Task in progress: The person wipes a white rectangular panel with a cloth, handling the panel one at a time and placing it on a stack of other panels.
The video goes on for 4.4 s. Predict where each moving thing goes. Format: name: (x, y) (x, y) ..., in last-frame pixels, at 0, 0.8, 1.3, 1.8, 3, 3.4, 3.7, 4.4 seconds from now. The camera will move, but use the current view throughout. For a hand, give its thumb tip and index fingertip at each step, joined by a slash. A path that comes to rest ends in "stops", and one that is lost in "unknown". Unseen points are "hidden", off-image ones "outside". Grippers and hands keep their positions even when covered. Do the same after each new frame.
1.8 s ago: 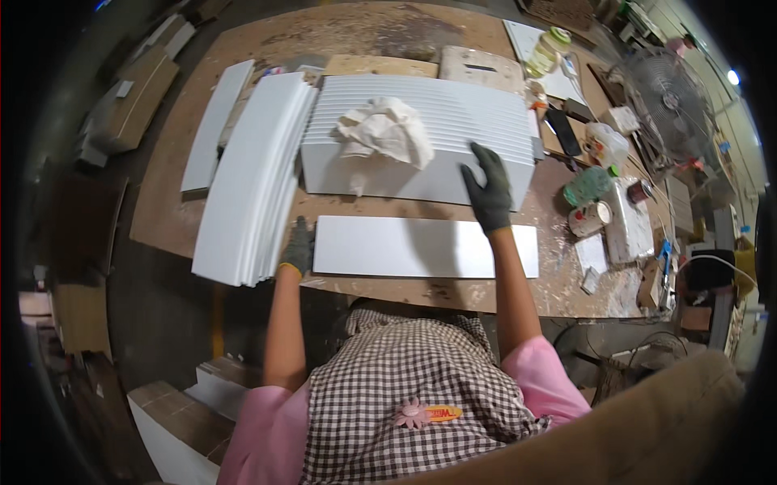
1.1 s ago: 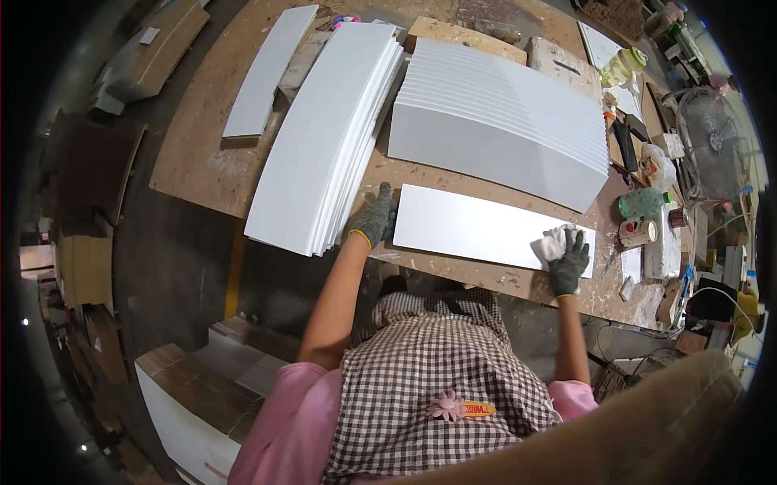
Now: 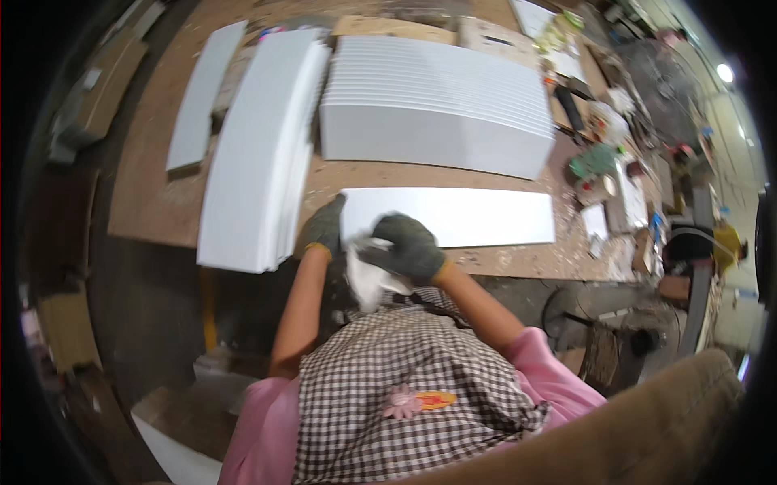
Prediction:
white cloth rag: (370, 274) (404, 218) (573, 194) (583, 230) (338, 227) (378, 223) (543, 205) (588, 215)
white rectangular panel: (449, 217) (454, 212) (486, 207) (456, 211) (442, 210) (482, 214) (466, 212) (387, 152)
left hand: (329, 200)/(332, 204) (317, 208)/(310, 210) (298, 219)/(300, 200) (312, 222)/(314, 201) (307, 210)/(319, 201) (328, 213)/(335, 211) (318, 213)/(317, 216) (228, 272)/(225, 244)
right hand: (361, 260)/(365, 249) (418, 213)/(417, 188) (577, 192)/(575, 187) (591, 221)/(585, 216) (339, 242)/(330, 221) (375, 245)/(369, 225) (552, 211)/(550, 199) (600, 225)/(601, 206)

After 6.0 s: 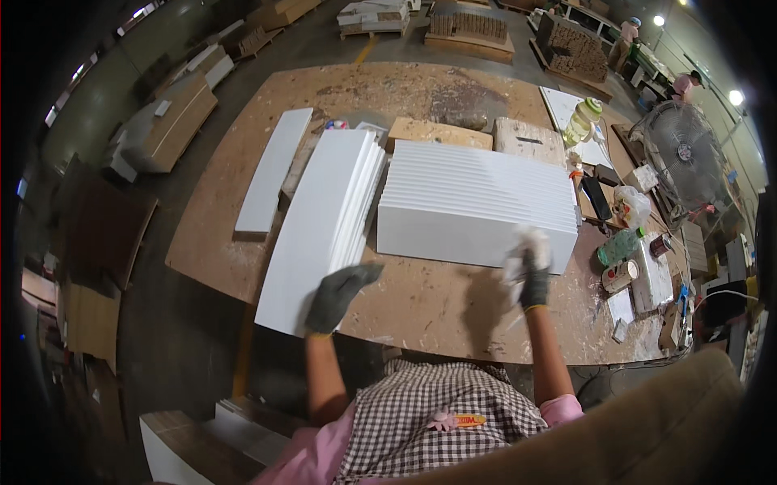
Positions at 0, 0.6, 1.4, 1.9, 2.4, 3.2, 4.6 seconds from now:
white cloth rag: (527, 255) (566, 262) (404, 295) (550, 303) (580, 291) (478, 188) (478, 188)
white rectangular panel: (474, 238) (476, 247) (468, 300) (471, 306) (480, 306) (473, 302) (466, 300)
small sanding block: (619, 330) (619, 330) (619, 330) (619, 330) (619, 330) (621, 329) (592, 325)
left hand: (356, 269)/(365, 262) (387, 237)/(369, 230) (380, 268)/(399, 279) (373, 270)/(385, 282) (376, 275)/(373, 284) (368, 272)/(363, 274) (367, 269)/(353, 274)
right hand: (520, 255)/(526, 239) (572, 255)/(571, 251) (423, 306)/(436, 278) (548, 303)/(556, 297) (585, 286)/(587, 281) (614, 330)/(627, 326) (579, 333)/(589, 322)

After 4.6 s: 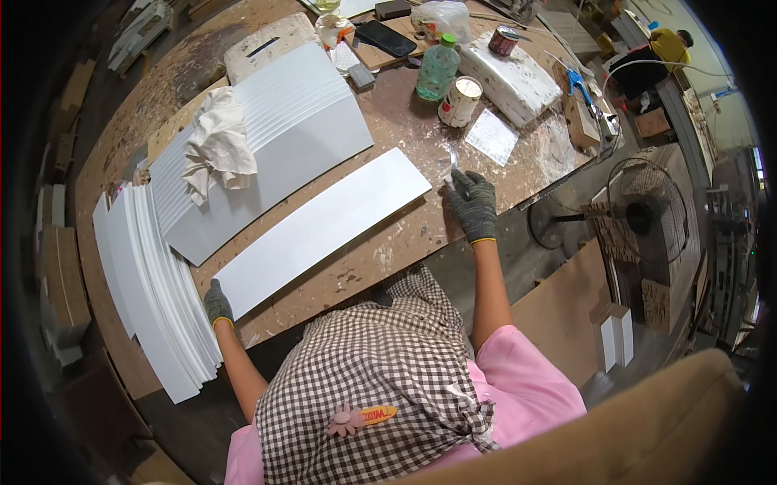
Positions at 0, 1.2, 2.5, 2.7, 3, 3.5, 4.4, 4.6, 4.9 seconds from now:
white cloth rag: (218, 145) (210, 144) (360, 175) (427, 141) (404, 158) (378, 169) (296, 252) (271, 287) (323, 269)
white rectangular panel: (323, 227) (312, 238) (311, 237) (305, 239) (306, 238) (304, 241) (327, 224) stops
small sanding block: (450, 182) (486, 162) stops
left hand: (216, 279)/(216, 287) (229, 288)/(224, 275) (221, 284)/(222, 282) (219, 284)/(222, 281) (220, 279)/(225, 280) (221, 279)/(223, 277) (217, 272)/(243, 275) (226, 269)/(245, 273) (223, 271)/(244, 265)
right hand: (447, 193)/(454, 174) (219, 163)/(211, 127) (357, 211)/(340, 188) (420, 151)/(425, 139) (382, 182)/(390, 163) (367, 198)/(372, 183) (307, 255)/(294, 235) (288, 295)/(272, 280) (333, 238)/(323, 227)

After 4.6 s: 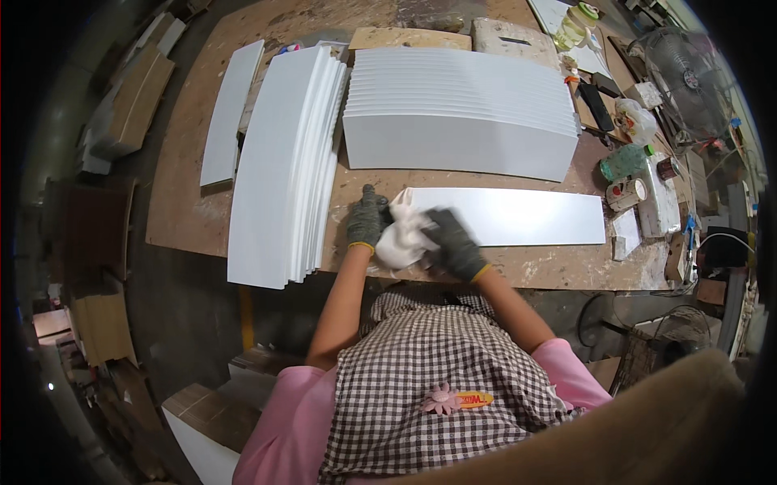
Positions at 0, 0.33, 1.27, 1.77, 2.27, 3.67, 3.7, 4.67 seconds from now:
white cloth rag: (407, 233) (480, 249) (615, 243) (596, 227) (360, 219) (577, 168) stops
white rectangular panel: (507, 217) (507, 217) (493, 213) (476, 216) stops
small sanding block: (620, 247) (620, 247) (620, 247) (620, 247) (620, 247) (620, 246) (619, 246) (348, 184)
left hand: (378, 190)/(385, 205) (378, 189)/(393, 198) (360, 209)/(359, 199) (367, 222)/(371, 198) (331, 205)/(366, 195) (353, 207)/(351, 208) (352, 210)/(350, 212) (378, 226)/(363, 211)
right hand: (433, 250)/(429, 228) (525, 233)/(515, 219) (602, 227)/(616, 222) (613, 224)/(610, 218) (368, 248)/(359, 222) (609, 248)/(620, 243) (610, 245)/(622, 241) (384, 183)/(373, 178)

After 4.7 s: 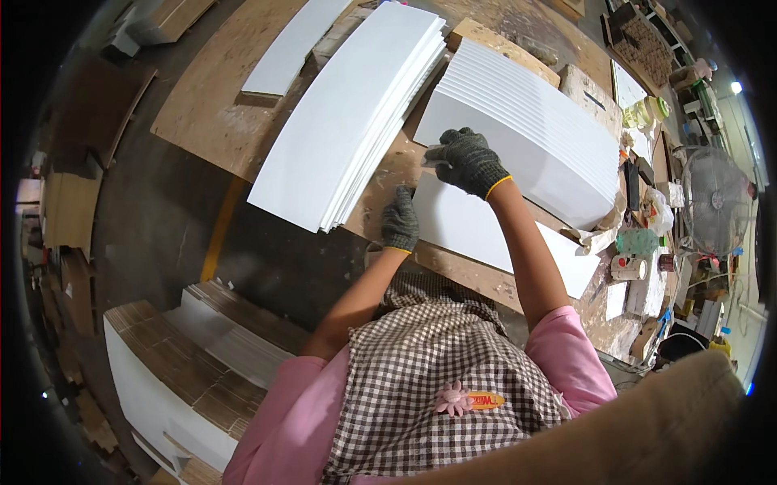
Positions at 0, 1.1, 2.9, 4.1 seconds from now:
white cloth rag: (600, 233) (600, 233) (459, 240) (624, 241)
white rectangular panel: (504, 236) (482, 233) (498, 240) (433, 111)
small sanding block: (435, 155) (588, 275) (615, 313) (615, 313)
left hand: (408, 206)/(400, 185) (392, 176)/(387, 182) (405, 202)/(408, 197) (271, 220)/(267, 174)
right hand: (445, 168)/(434, 159) (582, 263)/(595, 259) (451, 231)/(459, 218) (612, 247)/(620, 239)

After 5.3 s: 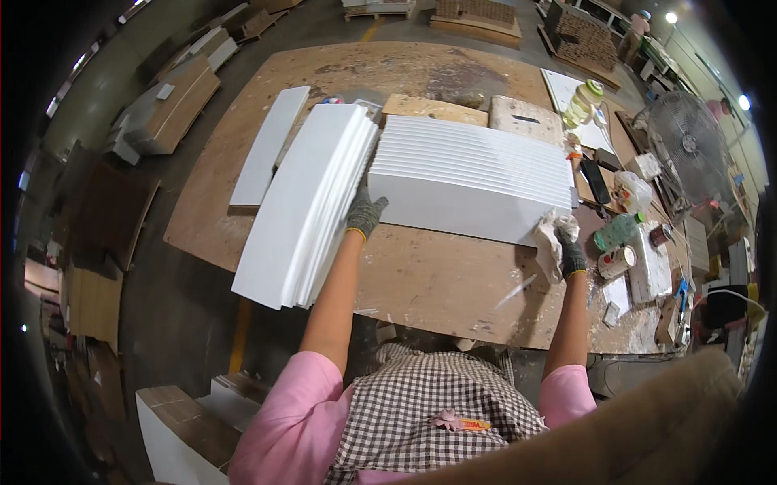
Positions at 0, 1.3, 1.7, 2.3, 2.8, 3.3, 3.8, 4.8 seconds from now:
white cloth rag: (554, 240) (391, 294) (413, 277) (485, 268) (508, 260) (605, 286) (598, 302) (427, 261)
white rectangular panel: (467, 210) (462, 281) (471, 284) (467, 285) (471, 282) (470, 278) (462, 282) (463, 281)
left hand: (386, 201)/(365, 181) (369, 271)/(379, 264) (365, 248)/(364, 256) (362, 258)/(365, 253) (368, 260)/(362, 251) (346, 262)/(365, 246) (366, 269)/(370, 252) (352, 255)/(371, 253)
right hand: (560, 230)/(558, 230) (414, 305)/(410, 283) (412, 297)/(412, 274) (472, 279)/(488, 258) (500, 270)/(513, 253) (610, 275)/(609, 264) (606, 289)/(600, 284) (414, 282)/(429, 248)

